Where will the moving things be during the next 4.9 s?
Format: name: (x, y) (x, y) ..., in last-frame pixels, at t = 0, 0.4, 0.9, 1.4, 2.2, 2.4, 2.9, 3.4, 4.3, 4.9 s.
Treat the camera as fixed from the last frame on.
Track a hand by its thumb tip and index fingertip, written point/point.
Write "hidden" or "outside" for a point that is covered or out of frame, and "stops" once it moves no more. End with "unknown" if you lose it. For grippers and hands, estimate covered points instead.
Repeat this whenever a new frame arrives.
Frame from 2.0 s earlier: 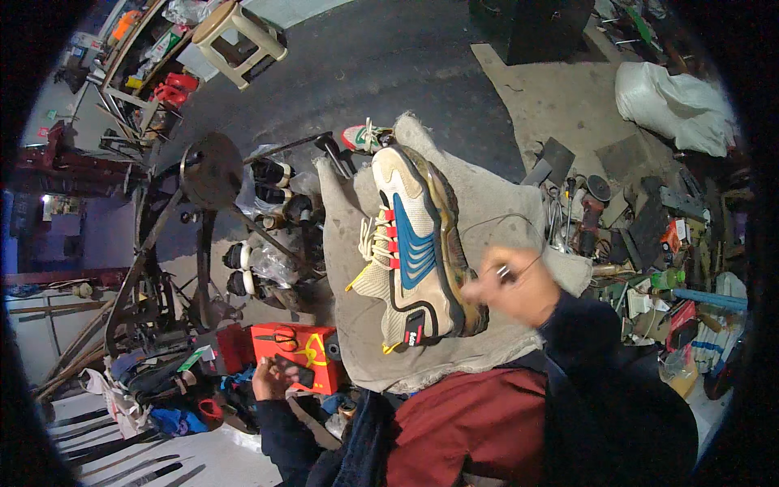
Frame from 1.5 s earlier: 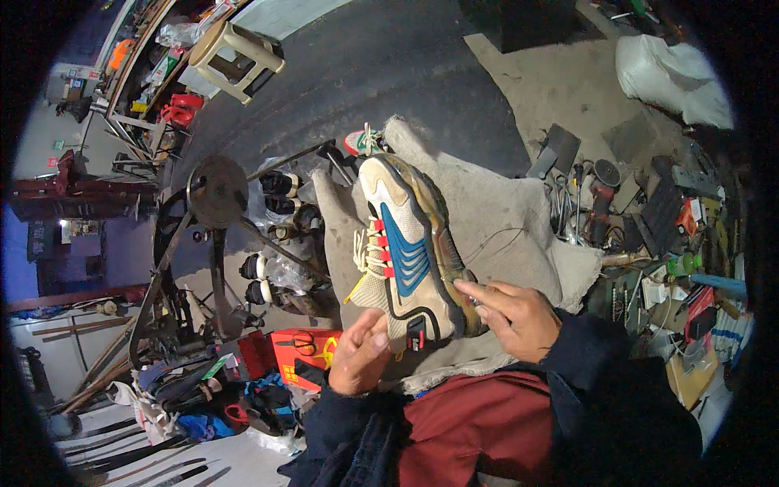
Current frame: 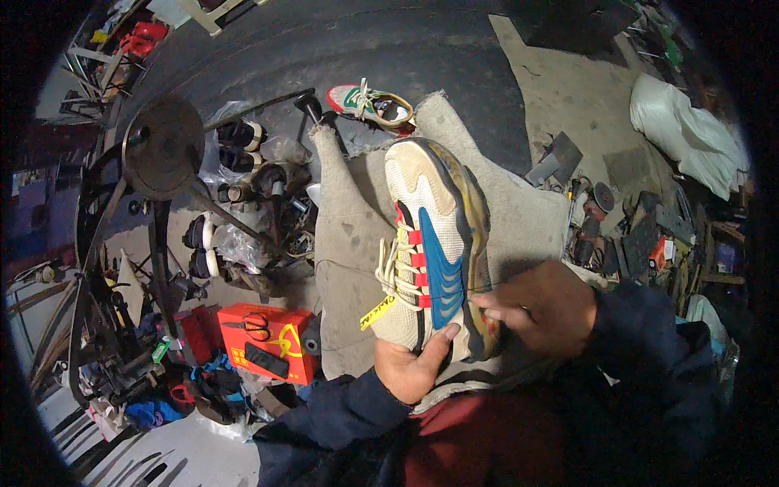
beige sneaker with blue side panel: (436, 253) (434, 258) (434, 264) (437, 267) (455, 232) (454, 227) (453, 218) (442, 236) (433, 256) (437, 257)
metal stitching awl: (487, 304) (503, 297) (504, 290) (499, 295) (512, 250) (556, 237) (539, 252) (518, 270) (485, 323) (709, 208)
dark sewing thread: hidden hidden (338, 277) (325, 276) hidden hidden hidden hidden (515, 249) (538, 242)
left hand: (451, 330)/(443, 290) (426, 346)/(429, 315) (375, 356)/(370, 356) (423, 352)/(428, 328) (463, 290)/(447, 244) (466, 283)/(448, 238) (455, 256)/(433, 215) (339, 325)/(372, 335) (452, 319)/(466, 309) (437, 287)/(434, 284)
right hand: (497, 316)/(480, 306) (493, 305)/(483, 298) (490, 302)/(480, 293) (490, 308)/(489, 294) (490, 281)/(528, 249) (530, 254)/(556, 239) (593, 286)/(579, 296) (486, 287)/(508, 260) (494, 327)/(487, 310) (714, 208)/(701, 198)

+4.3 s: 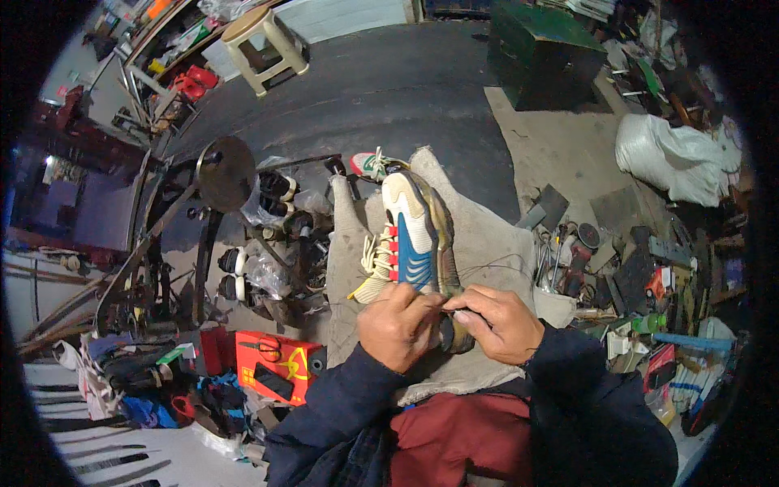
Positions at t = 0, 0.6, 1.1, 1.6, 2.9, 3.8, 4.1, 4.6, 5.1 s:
metal stitching awl: (455, 312) (655, 192) (490, 286) (457, 330) (464, 313) (456, 307) (456, 304) (459, 295) (460, 296)
dark sewing thread: (487, 265) (514, 266) (502, 273) (487, 282) (516, 291) hidden hidden hidden hidden
left hand: (430, 311)/(439, 299) (418, 285)/(417, 284) (355, 287)/(371, 285) (222, 314)/(238, 312) (366, 334)/(365, 303) (432, 325)/(432, 316) (431, 325)/(432, 313) (432, 320)/(433, 308) (431, 325)/(433, 317)
right hand: (463, 314)/(457, 302) (660, 191)/(643, 187) (480, 295)/(483, 290) (437, 332)/(463, 328) (476, 339)/(457, 309) (481, 324)/(453, 303) (471, 308)/(448, 299) (457, 299)/(449, 297) (461, 313)/(458, 307)

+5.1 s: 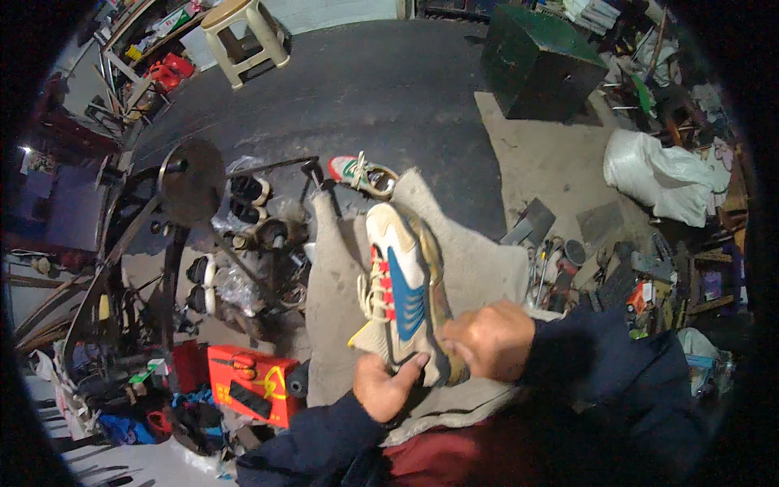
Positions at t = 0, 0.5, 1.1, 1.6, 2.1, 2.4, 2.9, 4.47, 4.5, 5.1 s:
beige sneaker with blue side panel: (405, 298) (405, 297) (419, 271) (427, 266) (431, 260) (428, 256) (426, 269) (400, 282) stops
metal stitching awl: (456, 332) (457, 334) (466, 308) (466, 303) (465, 299) (465, 296) (502, 272) (454, 319) (453, 320) (459, 312)
dark sewing thread: hidden hidden hidden hidden hidden hidden hidden (509, 290) (509, 292) (431, 313)
left hand: (423, 361)/(425, 352) (423, 359)/(426, 350) (389, 323)/(382, 317) (361, 339)/(376, 337) (449, 310)/(430, 286) (435, 309)/(421, 278) (431, 316)/(424, 317) (186, 303)/(215, 328) (202, 311)/(230, 335) (417, 330)/(420, 324)
right hand: (457, 350)/(453, 343) (448, 341)/(447, 334) (460, 314)/(456, 307) (467, 307)/(465, 300) (466, 303)/(471, 294) (456, 313)/(472, 293) (483, 295)/(518, 273) (433, 351)/(456, 317) (434, 351)/(456, 317) (469, 322)/(465, 308)

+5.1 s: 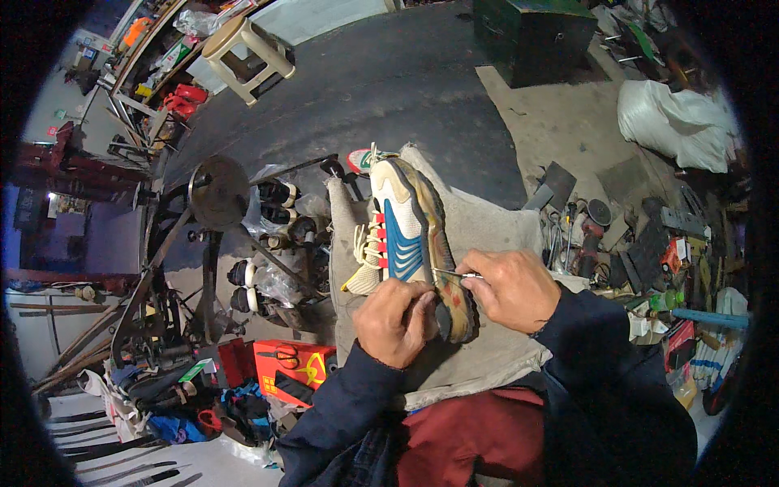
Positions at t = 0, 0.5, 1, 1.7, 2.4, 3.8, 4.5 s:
metal stitching awl: (463, 275) (650, 201) (461, 270) (457, 274) (453, 278) (467, 260) (459, 277)
dark sewing thread: (436, 279) (507, 265) (437, 268) (494, 273) (438, 275) stops
left hand: (422, 296)/(423, 289) (417, 278)/(415, 278) stops
right hand: (474, 284)/(469, 271) (649, 184)/(627, 174) (475, 274)/(481, 261) (584, 229)/(572, 211) (460, 278)/(467, 275) (451, 277)/(452, 272) (450, 291)/(460, 287)

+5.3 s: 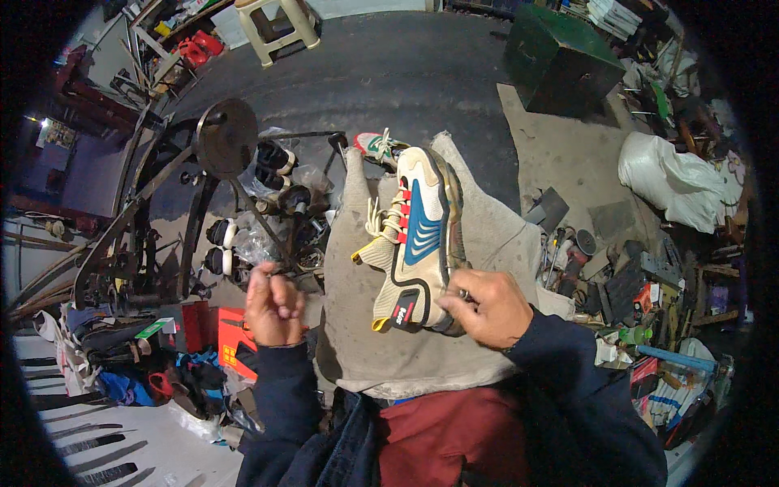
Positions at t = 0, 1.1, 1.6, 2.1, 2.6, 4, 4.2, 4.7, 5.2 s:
beige sneaker with blue side panel: (421, 241) (418, 241) (420, 243) (427, 250) (426, 246) (426, 243) (427, 246) (424, 253) (426, 257)
metal stitching awl: (460, 293) (455, 317) (504, 271) (540, 258) (475, 299) (469, 295) (483, 290) stops
dark sewing thread: (335, 270) (326, 316) (496, 234) (501, 278) (492, 262) (492, 262) (492, 262) (487, 255) (481, 247)
left hand: (254, 272)/(272, 265) (211, 330)/(224, 340) (384, 312)/(385, 283) (393, 326)/(396, 289) (447, 307)/(441, 296) (444, 310)/(444, 299) (426, 312)/(428, 305) (377, 308)/(372, 303) (372, 297)/(383, 290)
right hand: (447, 300)/(460, 300) (443, 313)/(453, 312) (478, 277)/(488, 287) (543, 269)/(539, 240) (492, 318)/(472, 291) (474, 300)/(469, 291) (476, 297)/(474, 288) stops

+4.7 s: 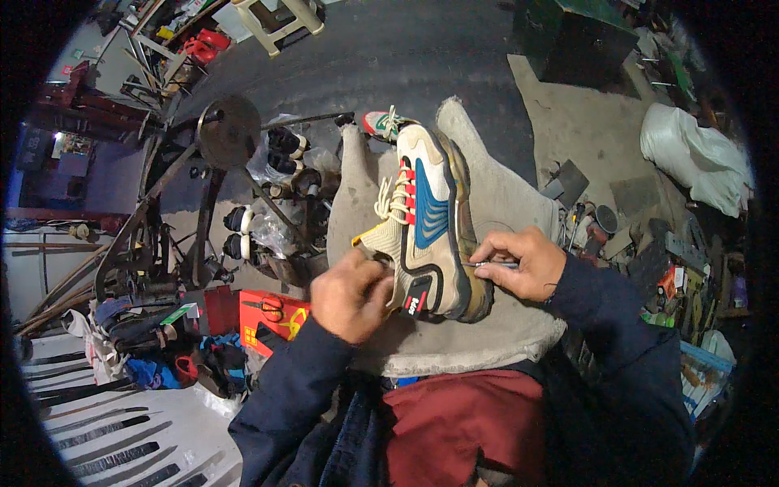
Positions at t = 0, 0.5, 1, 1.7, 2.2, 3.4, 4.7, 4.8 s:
metal stitching awl: (494, 264) (498, 260) (482, 257) (496, 250) (549, 265) (486, 257) (614, 200) (659, 192)
dark sewing thread: (498, 226) (491, 218) (496, 213) (496, 205) (521, 258) (496, 216) (520, 235) (519, 241)
left hand: (384, 283)/(379, 278) (374, 271)/(387, 264) (447, 275)/(445, 287) (444, 274)/(450, 278) (440, 269)/(446, 269) (276, 239)/(295, 271) (439, 257)/(438, 260) (441, 257)/(437, 260)
right hand: (482, 272)/(481, 261) (486, 269)/(486, 258) (488, 260)/(491, 250) (476, 277)/(507, 239) (542, 276)/(543, 249) (460, 302)/(486, 265) (635, 191)/(615, 201) (662, 194)/(646, 198)

